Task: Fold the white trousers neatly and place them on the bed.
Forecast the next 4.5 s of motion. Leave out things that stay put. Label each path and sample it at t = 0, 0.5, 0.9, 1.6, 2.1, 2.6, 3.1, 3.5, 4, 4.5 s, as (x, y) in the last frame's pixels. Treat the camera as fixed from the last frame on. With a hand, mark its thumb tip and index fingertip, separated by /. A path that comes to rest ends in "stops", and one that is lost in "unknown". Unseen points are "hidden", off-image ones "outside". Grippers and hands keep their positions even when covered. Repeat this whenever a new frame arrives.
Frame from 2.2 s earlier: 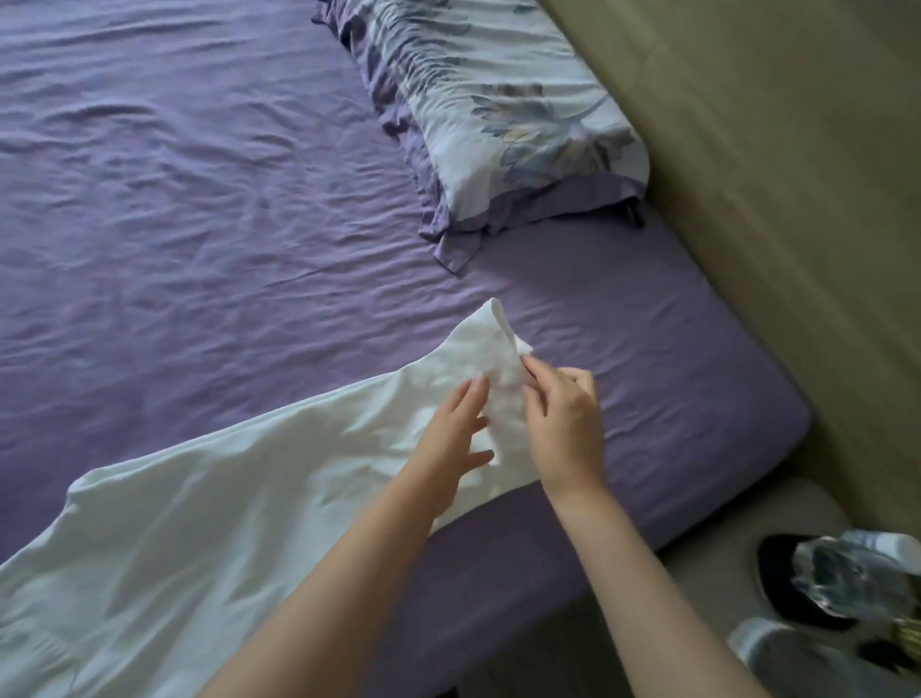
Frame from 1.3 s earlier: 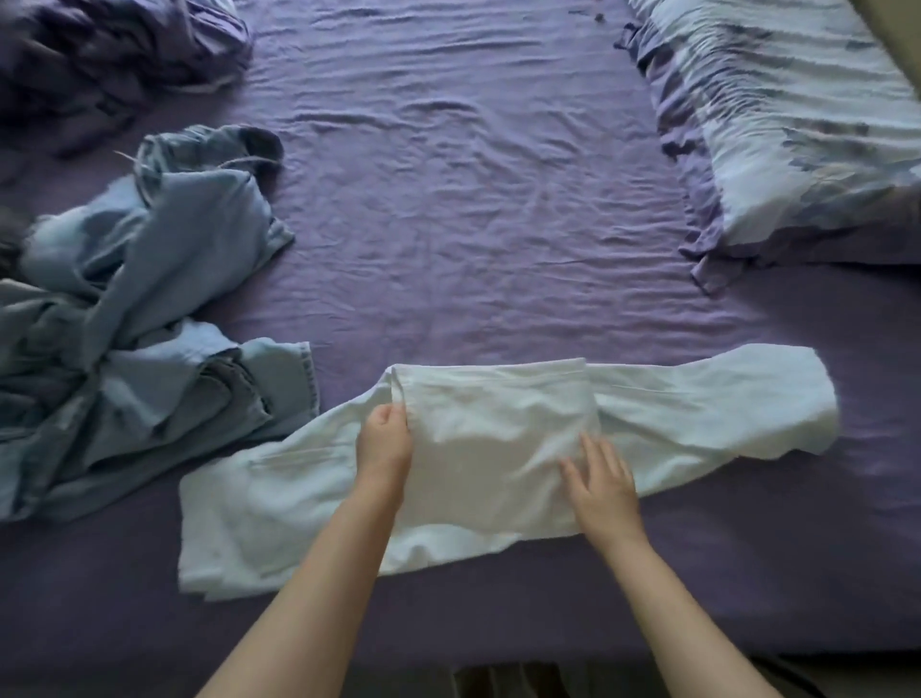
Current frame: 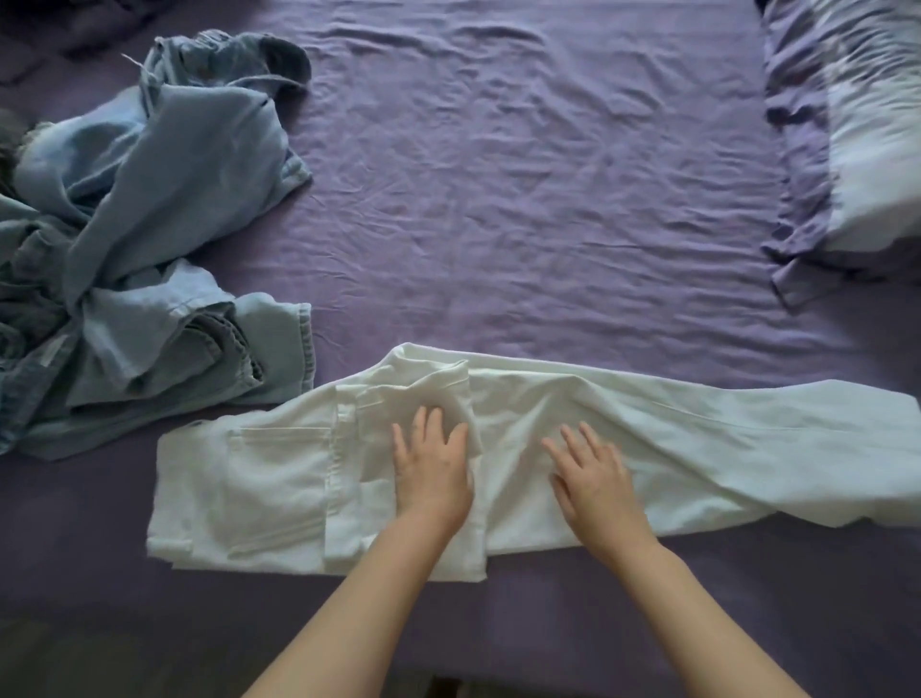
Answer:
white trousers: (511, 461) (520, 452) (537, 454) (531, 424) (536, 445) (536, 455) (549, 458) (553, 474) (550, 492) (527, 481)
left hand: (458, 453)/(462, 412) (673, 406)/(676, 394) (695, 408)/(692, 406) (679, 361)/(694, 341) (691, 485)/(686, 470) (709, 549)/(702, 493) (735, 532)/(734, 523) (754, 549)/(751, 551) (693, 588)/(715, 531) (647, 514)/(607, 441)
right hand: (556, 486)/(548, 466) (777, 445)/(775, 430) (787, 486)/(784, 460) (815, 380)/(811, 334) (836, 416)/(852, 386) (848, 419)/(868, 415) (908, 473)/outside outside (819, 574)/(820, 530) (649, 500)/(644, 449)

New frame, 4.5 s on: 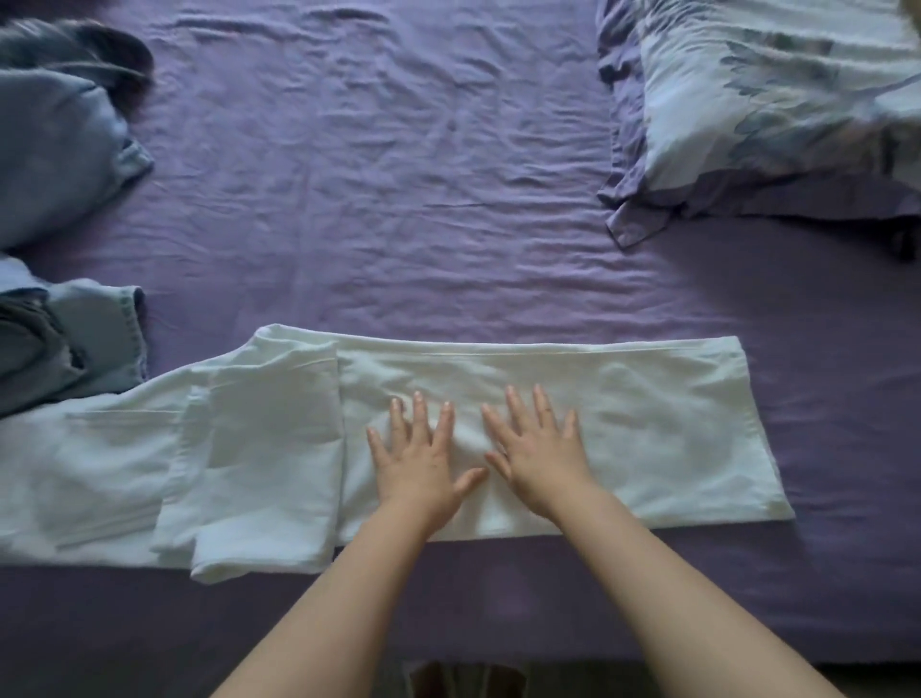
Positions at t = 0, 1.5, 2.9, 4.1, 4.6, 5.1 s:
white trousers: (360, 439) (296, 444) (381, 451) (366, 424) (375, 444) (377, 434)
left hand: (486, 460)/(447, 393) (203, 417)/(203, 413) (562, 446)/(556, 380) (462, 356)/(474, 329) (528, 452)/(516, 385) (400, 494)/(381, 424)
right hand: (484, 444)/(483, 396) (167, 478)/(199, 426) (752, 424)/(746, 414) (675, 367)/(667, 315) (610, 413)/(637, 377) (426, 485)/(453, 417)

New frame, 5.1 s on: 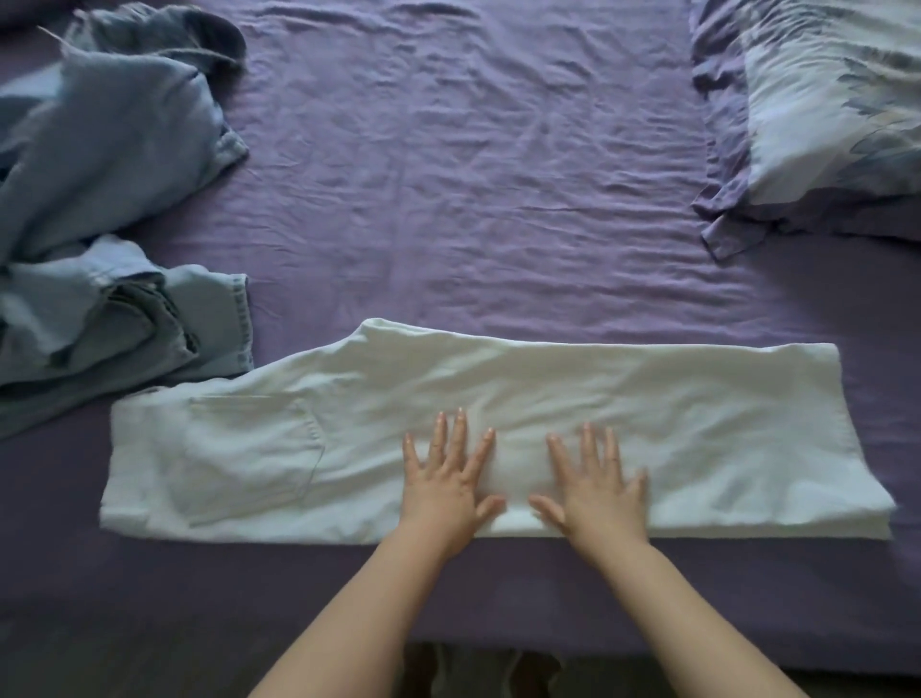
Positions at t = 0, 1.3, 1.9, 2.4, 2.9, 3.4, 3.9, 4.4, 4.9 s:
white trousers: (482, 432) (338, 443) (311, 485) (585, 452) (592, 442) (552, 442) (598, 467) (800, 436) (787, 430)
left hand: (505, 491)/(489, 423) (169, 416)/(131, 419) (283, 333)/(375, 347) (480, 436)/(474, 385) (488, 441)/(476, 391) (409, 430)/(353, 371) (471, 311)/(468, 290) (758, 391)/(727, 351) (731, 464)/(744, 398)
right hand: (531, 484)/(556, 419) (218, 469)/(225, 418) (323, 407)/(347, 290) (517, 451)/(546, 386) (506, 446)/(513, 399) (448, 447)/(463, 396) (425, 403)/(474, 326) (756, 391)/(794, 314) (844, 428)/(873, 369)

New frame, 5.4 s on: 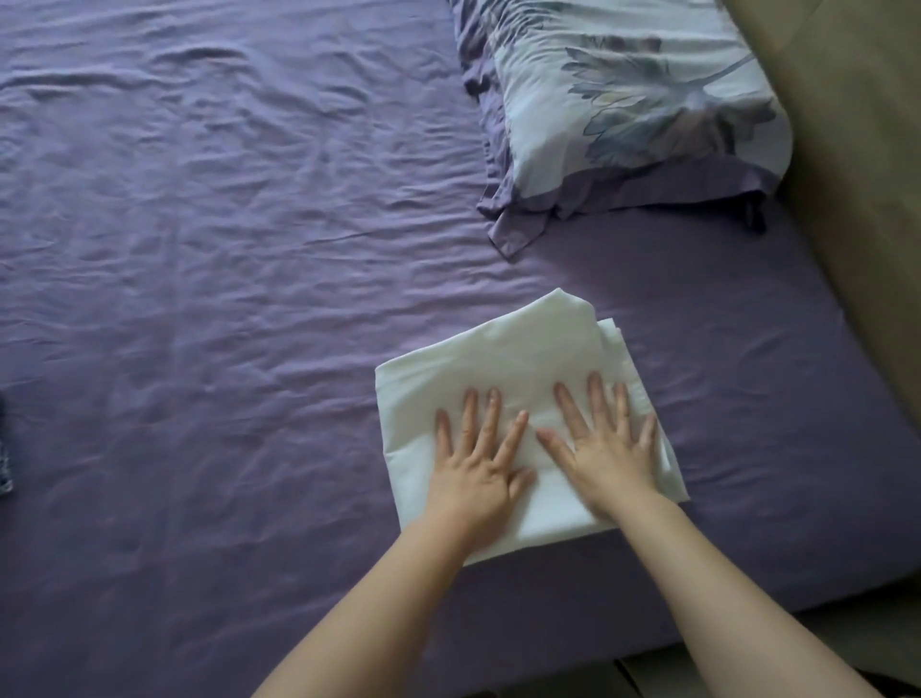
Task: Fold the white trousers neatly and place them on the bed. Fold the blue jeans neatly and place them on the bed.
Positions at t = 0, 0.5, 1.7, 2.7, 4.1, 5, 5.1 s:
white trousers: (521, 425) (514, 428) (620, 400) (609, 351) stops
blue ripped jeans: outside outside outside outside outside (7, 266) outside
left hand: (531, 462)/(514, 411) (462, 443)/(426, 395) (547, 375)/(501, 330) (398, 509)/(389, 459) outside outside outside
right hand: (541, 430)/(560, 379) (562, 423)/(628, 370) (750, 376)/(757, 334) (501, 486)/(517, 439) outside outside outside

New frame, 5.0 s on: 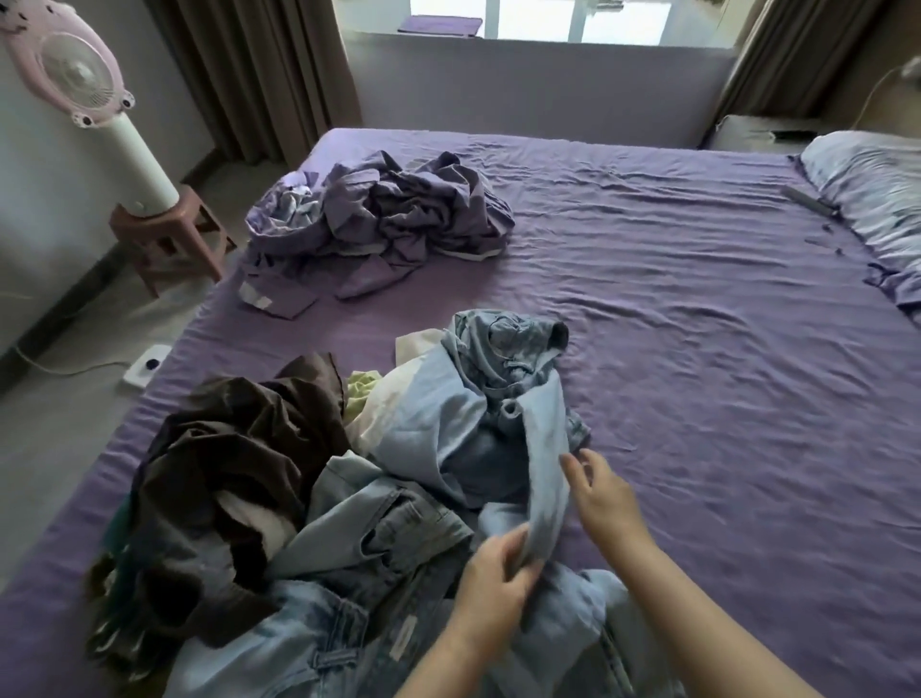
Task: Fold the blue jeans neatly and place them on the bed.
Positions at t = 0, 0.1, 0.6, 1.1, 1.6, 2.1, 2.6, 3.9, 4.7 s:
blue ripped jeans: (497, 417) (500, 420) (560, 523) outside (556, 626) (740, 639) (717, 566) (805, 476) outside
left hand: (538, 561)/(548, 527) (565, 591)/(573, 550) (592, 573)/(588, 570) outside outside unknown
right hand: (559, 453)/(572, 451) (545, 428)/(567, 443) (645, 532)/(625, 480) (839, 680)/(797, 613) (714, 621)/(714, 549) unknown

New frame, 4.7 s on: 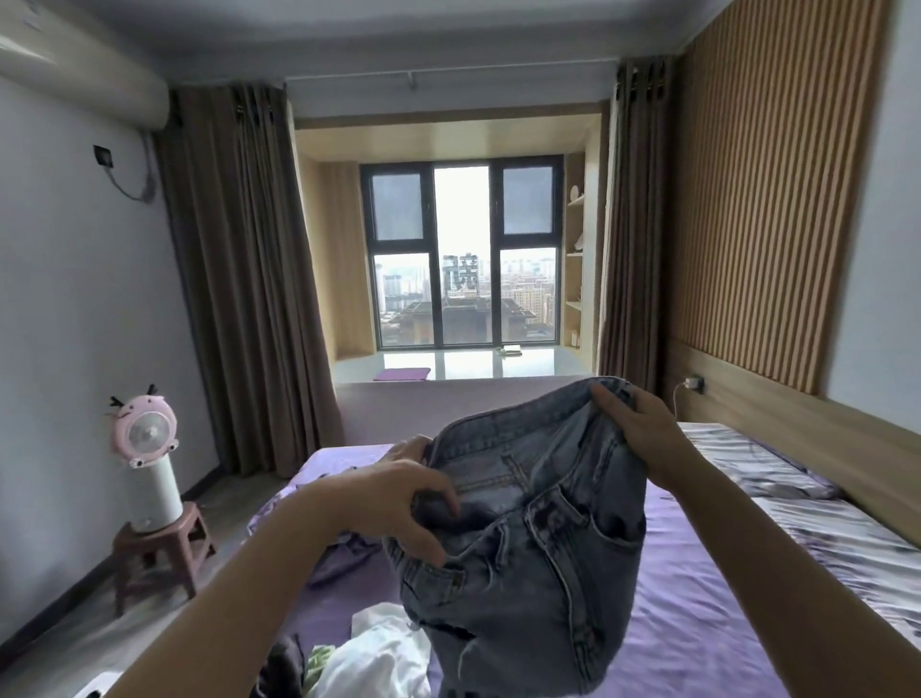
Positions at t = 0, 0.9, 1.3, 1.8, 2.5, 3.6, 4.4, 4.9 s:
blue ripped jeans: (525, 576) (535, 567) (561, 594) (577, 620) outside outside outside outside
left hand: (450, 559)/(467, 513) (436, 392)/(435, 387) (467, 450)/(470, 391) (490, 454)/(460, 442) (469, 425)/(459, 434) (919, 36)/(806, 48) (891, 27)/(868, 32) (767, 466)/(707, 467)
right hand: (591, 383)/(584, 397) (652, 370)/(640, 382) (655, 434)/(676, 392) (664, 441)/(689, 420) (768, 565)/(784, 395) outside outside outside

